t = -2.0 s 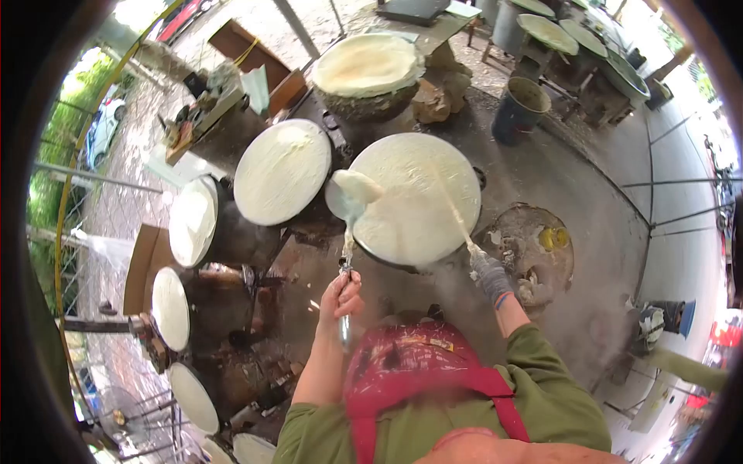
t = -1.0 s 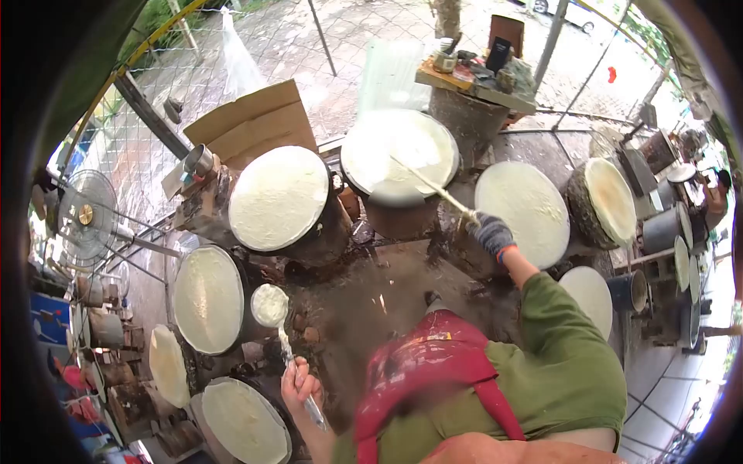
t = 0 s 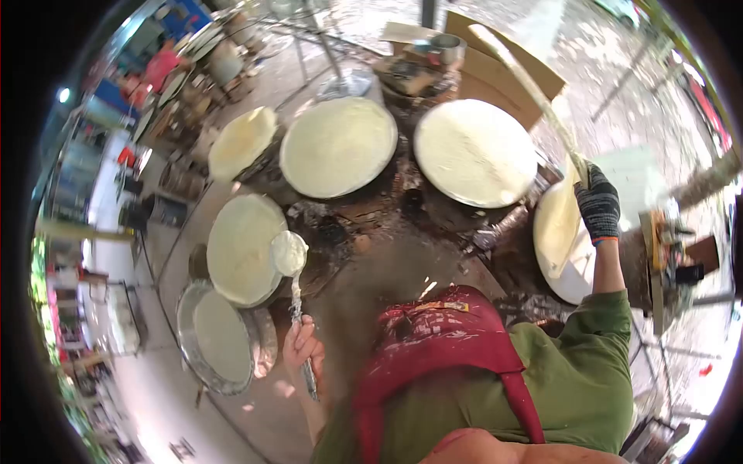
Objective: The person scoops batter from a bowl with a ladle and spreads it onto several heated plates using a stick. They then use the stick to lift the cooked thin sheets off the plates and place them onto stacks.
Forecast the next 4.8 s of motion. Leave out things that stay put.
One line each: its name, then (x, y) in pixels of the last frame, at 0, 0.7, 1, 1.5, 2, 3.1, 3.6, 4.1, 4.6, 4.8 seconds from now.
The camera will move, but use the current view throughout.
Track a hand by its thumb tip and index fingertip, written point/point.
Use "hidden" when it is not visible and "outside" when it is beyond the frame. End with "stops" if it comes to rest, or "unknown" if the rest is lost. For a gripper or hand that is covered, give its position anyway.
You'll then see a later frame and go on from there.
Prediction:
metal ladle: (296, 296) (220, 385) (215, 385) (197, 358) (196, 365) (184, 347) (217, 331) (237, 361) (178, 399) (160, 384)
long flat wooden stick: (546, 107) (157, 187) (205, 196) (217, 202) (157, 193) (220, 179) (232, 275) (263, 352) (237, 379) (229, 341)
thin round pale sheet: (560, 226) (214, 245) (251, 253) (256, 252) (222, 238) (236, 145) stops
left hand: (291, 325)/(303, 322) (230, 396)/(231, 391) (226, 399)/(224, 387) (206, 376)/(203, 363) (206, 379)/(204, 371) (188, 360)/(187, 353) (219, 342)/(221, 344) (240, 371)/(247, 377) (185, 411)/(188, 410) (163, 391)/(165, 390)
right hand: (580, 181)/(586, 164) (177, 214)/(177, 200) (233, 212)/(231, 202) (238, 208)/(236, 187) (177, 207)/(178, 198) (230, 169)/(221, 162) (249, 306)/(246, 287) (280, 374)/(282, 358) (275, 398)/(269, 388) (265, 378)/(260, 362)

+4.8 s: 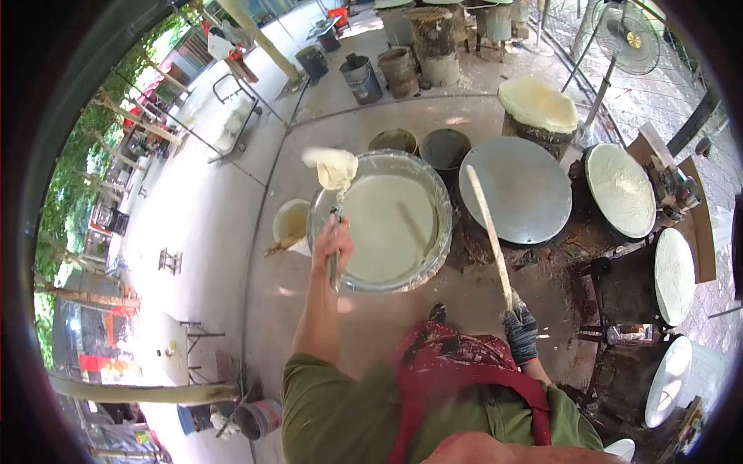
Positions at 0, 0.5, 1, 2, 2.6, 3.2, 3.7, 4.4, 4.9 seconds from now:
metal ladle: (339, 206) (430, 143) (547, 165) (432, 195) (448, 203) (451, 222) (441, 239) (481, 210) (441, 210)
long flat wooden stick: (496, 249) (538, 224) (565, 188) (538, 175) (553, 162) (536, 182) (542, 165) (531, 196) (497, 219)
left hand: (329, 217)/(340, 220) (421, 148)/(430, 155) (553, 174)/(551, 181) (439, 215)/(437, 218) (463, 224)/(466, 231) (467, 239)/(468, 244) (458, 258)/(454, 263) (482, 230)/(474, 228) (448, 241)/(444, 247)
right hand: (508, 314)/(513, 296) (542, 276)/(547, 266) (572, 223)/(575, 218) (549, 197)/(547, 203) (569, 182)/(565, 182) (558, 185)/(553, 186) (559, 171)/(556, 173) (561, 201)/(553, 199) (501, 229)/(493, 229)

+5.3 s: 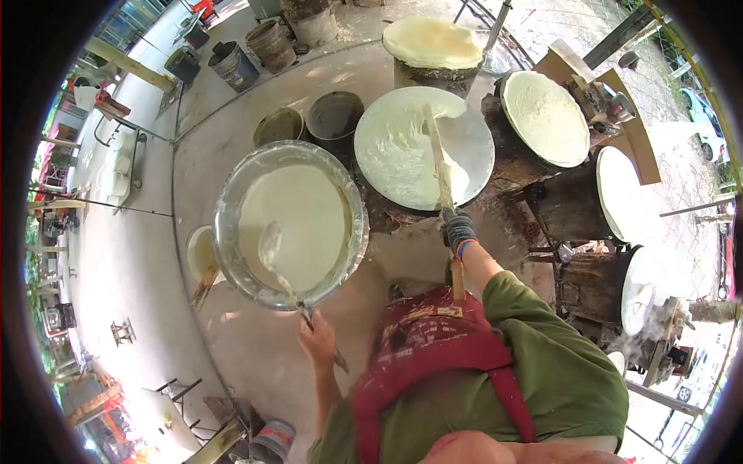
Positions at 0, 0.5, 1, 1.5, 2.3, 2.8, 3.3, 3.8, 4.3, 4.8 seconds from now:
metal ladle: (290, 290) (343, 270) (410, 250) (409, 252) (429, 165) (426, 150) (412, 141) (531, 137) (610, 142) (559, 110)
long flat wooden stick: (445, 191) (459, 184) (485, 191) (449, 121) (498, 134) (459, 183) (483, 165) (593, 206) (618, 196) (625, 108)
thin round pale sheet: (620, 194) (620, 194) (620, 194) (620, 194) (620, 194) (620, 194) (620, 194) (620, 194) (620, 194) (645, 147)
left hand: (315, 312)/(318, 315) (368, 290)/(374, 298) (433, 268)/(439, 275) (437, 273)/(438, 277) (446, 183)/(447, 194) (436, 161)/(440, 168) (400, 162)/(413, 164) (514, 141)/(529, 151) (606, 149)/(618, 157) (554, 121)/(565, 129)
right hand: (441, 209)/(440, 212) (469, 216)/(468, 209) (508, 200)/(506, 198) (477, 147)/(478, 143) (514, 157)/(510, 167) (478, 211)/(471, 213) (484, 196)/(479, 202) (590, 235)/(595, 230) (635, 212)/(634, 210) (638, 119)/(636, 119)

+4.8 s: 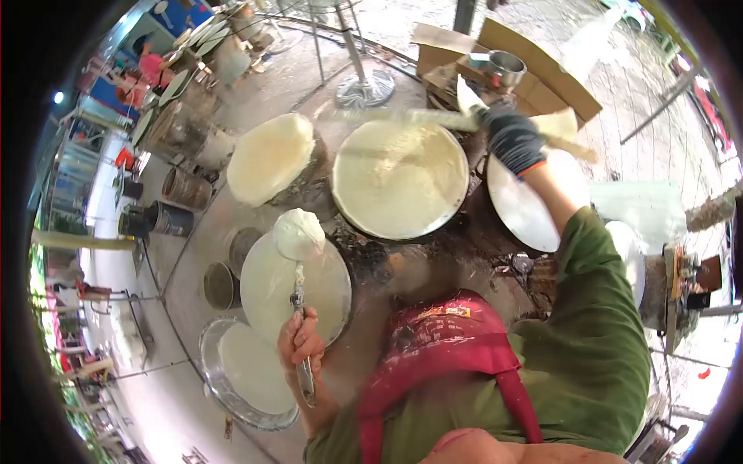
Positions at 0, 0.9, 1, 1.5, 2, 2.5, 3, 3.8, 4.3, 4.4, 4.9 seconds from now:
metal ladle: (298, 288) (224, 351) (223, 357) (219, 394) (227, 407) (228, 402) (243, 393) (284, 404) (252, 463) outside (202, 426)
long flat wooden stick: (455, 121) (391, 109) (389, 99) (363, 118) (225, 82) (243, 190) (245, 228) (317, 391) (312, 435) (313, 440) (417, 376)
thin round pale sheet: (536, 125) (400, 179) (403, 181) (405, 169) (312, 131) (257, 157) (266, 161) stops
thin round pale sheet: (399, 177) (384, 195) (383, 198) (374, 209) hidden hidden hidden hidden hidden hidden hidden
left hand: (291, 315)/(308, 313) (225, 371)/(228, 362) (223, 380)/(225, 369) (222, 410)/(224, 401) (234, 422)/(234, 413) (237, 417)/(233, 407) (254, 402)/(259, 403) (286, 408)/(293, 414) outside outside (219, 437)/(231, 437)
right hand: (483, 122)/(484, 119) (403, 125)/(403, 109) (408, 118)/(408, 100) (391, 123)/(381, 106) (252, 94)/(241, 85) (251, 175)/(247, 174) (279, 226)/(271, 217) (349, 416)/(349, 404) (363, 451)/(356, 441) (361, 455)/(353, 444) (428, 414)/(431, 401)

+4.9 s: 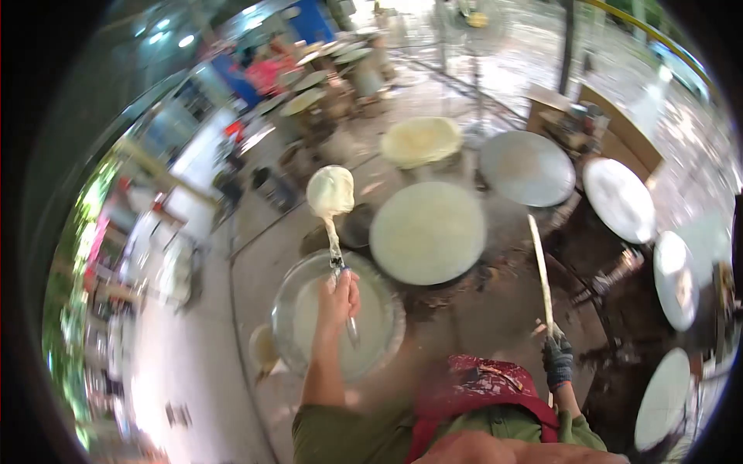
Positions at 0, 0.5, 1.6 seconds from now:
metal ladle: (336, 249) (646, 272) (692, 213)
long flat wooden stick: (544, 290) (649, 343) (688, 304)
left hand: (347, 271)/(359, 281) (635, 269)/(637, 283) (689, 227)/(686, 228)
right hand: (547, 336)/(549, 325) (623, 383)/(628, 379) (678, 314)/(679, 314)

